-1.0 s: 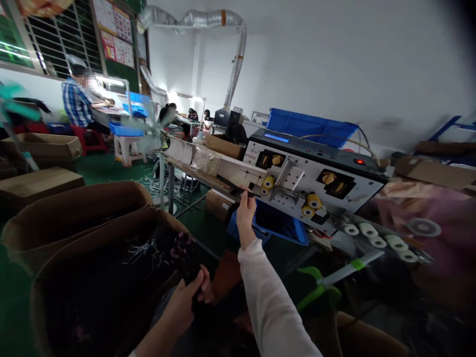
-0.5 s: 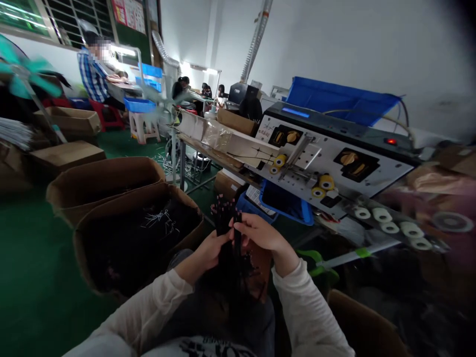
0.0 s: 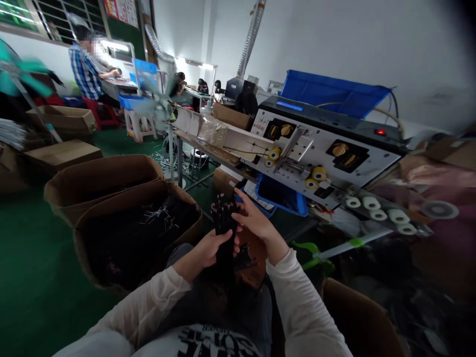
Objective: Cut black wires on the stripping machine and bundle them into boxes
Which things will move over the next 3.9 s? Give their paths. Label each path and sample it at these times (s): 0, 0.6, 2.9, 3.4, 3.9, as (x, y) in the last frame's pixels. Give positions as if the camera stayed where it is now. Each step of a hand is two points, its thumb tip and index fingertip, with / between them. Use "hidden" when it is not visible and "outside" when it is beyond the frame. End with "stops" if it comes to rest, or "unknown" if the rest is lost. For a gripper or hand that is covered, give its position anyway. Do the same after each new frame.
bundle of black wires: (225, 248) (259, 200) (208, 192) (205, 294) (223, 282)
left hand: (233, 231)/(239, 230) (281, 180)/(282, 181) (218, 166)/(216, 172) (172, 249)/(171, 247) (253, 273)/(249, 265)
right hand: (231, 216)/(233, 191) (253, 220)/(256, 197) (251, 244)/(250, 239) (258, 272)/(259, 275) (249, 258)/(246, 253)

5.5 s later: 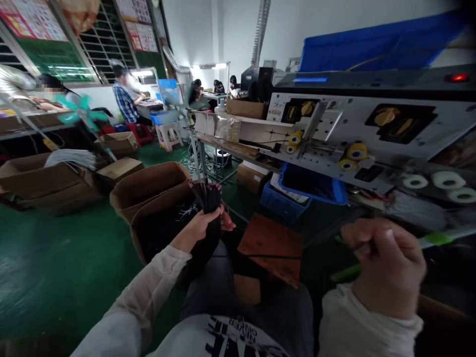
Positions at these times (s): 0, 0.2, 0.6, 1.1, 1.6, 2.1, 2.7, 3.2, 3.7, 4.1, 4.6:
bundle of black wires: (211, 223) (227, 230) (229, 233) (215, 224) (200, 210) (206, 219) (201, 218) (215, 222) (237, 236) stops
single black wire: hidden hidden hidden hidden hidden (255, 144) (256, 143) (257, 234) (249, 236) (248, 239) (248, 243)
left hand: (222, 211)/(222, 214) (237, 219)/(239, 223) (240, 226)/(242, 230) (226, 221)/(226, 227) (210, 201)/(215, 205) (214, 215)/(218, 218) (209, 215)/(214, 217) (226, 218)/(229, 224) (246, 226)/(247, 233) (245, 221)/(244, 228) (246, 221)/(245, 227)
right hand: (360, 224)/(347, 233) (279, 227)/(276, 235) (259, 177)/(256, 176) (274, 138)/(268, 138) (230, 196)/(223, 196) (236, 169)/(233, 172) (276, 146)/(273, 147) (272, 220)/(271, 235) (251, 206)/(246, 213) (256, 209)/(245, 208) (256, 210)/(244, 211)

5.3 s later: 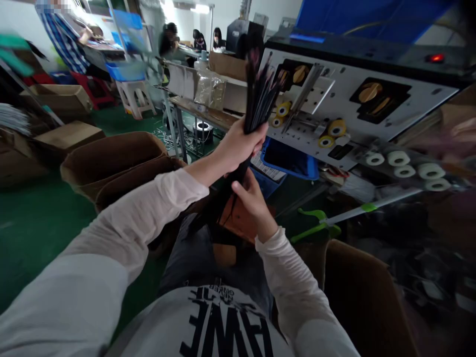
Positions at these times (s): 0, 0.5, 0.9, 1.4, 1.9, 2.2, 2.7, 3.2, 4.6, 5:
bundle of black wires: (244, 159) (285, 125) (300, 133) (300, 138) (262, 132) (225, 148) (177, 190) (213, 240) (285, 125) (300, 135)
right hand: (235, 181)/(234, 166) (236, 196)/(238, 189) (246, 202)/(245, 201) (251, 203)/(251, 203) (255, 204)/(256, 203) (255, 208)/(255, 205) (258, 217)/(255, 212) (261, 233)/(263, 232) (233, 195)/(234, 195) (246, 203)/(247, 204)

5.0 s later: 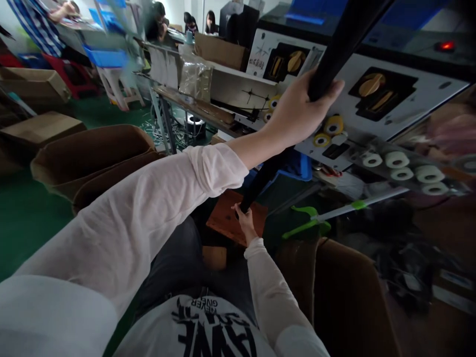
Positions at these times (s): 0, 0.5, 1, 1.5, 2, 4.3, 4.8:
bundle of black wires: (294, 134) (261, 132) (217, 145) (156, 176) (190, 264) hidden hidden
left hand: (344, 85)/(336, 94) (286, 115)/(283, 122) (247, 123)/(246, 129) (132, 145)/(133, 155) unknown
right hand: (236, 205)/(237, 206) (243, 207)/(242, 210) (243, 210)/(245, 210) (246, 212)/(248, 216) (250, 243)/(250, 246) (246, 37)/(247, 38) outside

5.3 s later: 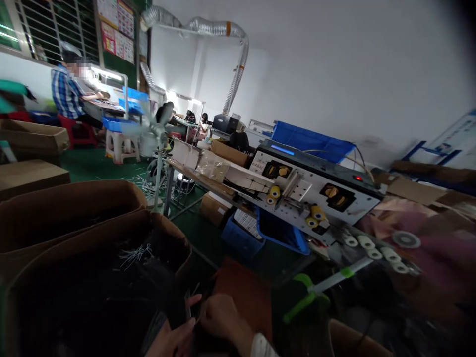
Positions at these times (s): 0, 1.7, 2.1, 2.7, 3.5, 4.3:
bundle of black wires: (182, 322) (238, 329) (241, 332) (238, 332) (231, 337) (226, 339)
white twist tie: (195, 315) outside (243, 343) (230, 314) (252, 325) (251, 340)
left hand: (194, 315)/(198, 301) (248, 342)/(237, 349) outside (242, 331)/(248, 322) (235, 332)/(234, 338) (213, 330)/(214, 329)
right hand: (208, 303)/(206, 310) (244, 341)/(243, 341) (240, 337)/(237, 334) (241, 333)/(237, 335) (238, 332)/(238, 338) (245, 330)/(242, 336)

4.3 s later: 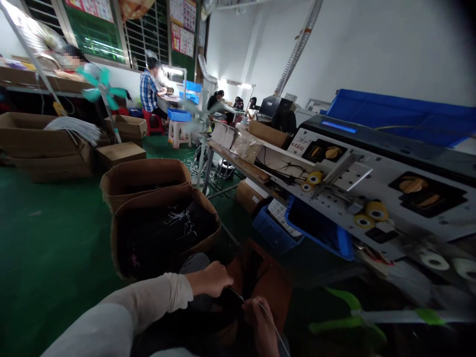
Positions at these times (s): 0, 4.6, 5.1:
few cut black wires: hidden (271, 228) (267, 276)
left hand: (224, 286)/(226, 285) (264, 214)/(269, 216) (251, 228)/(254, 229)

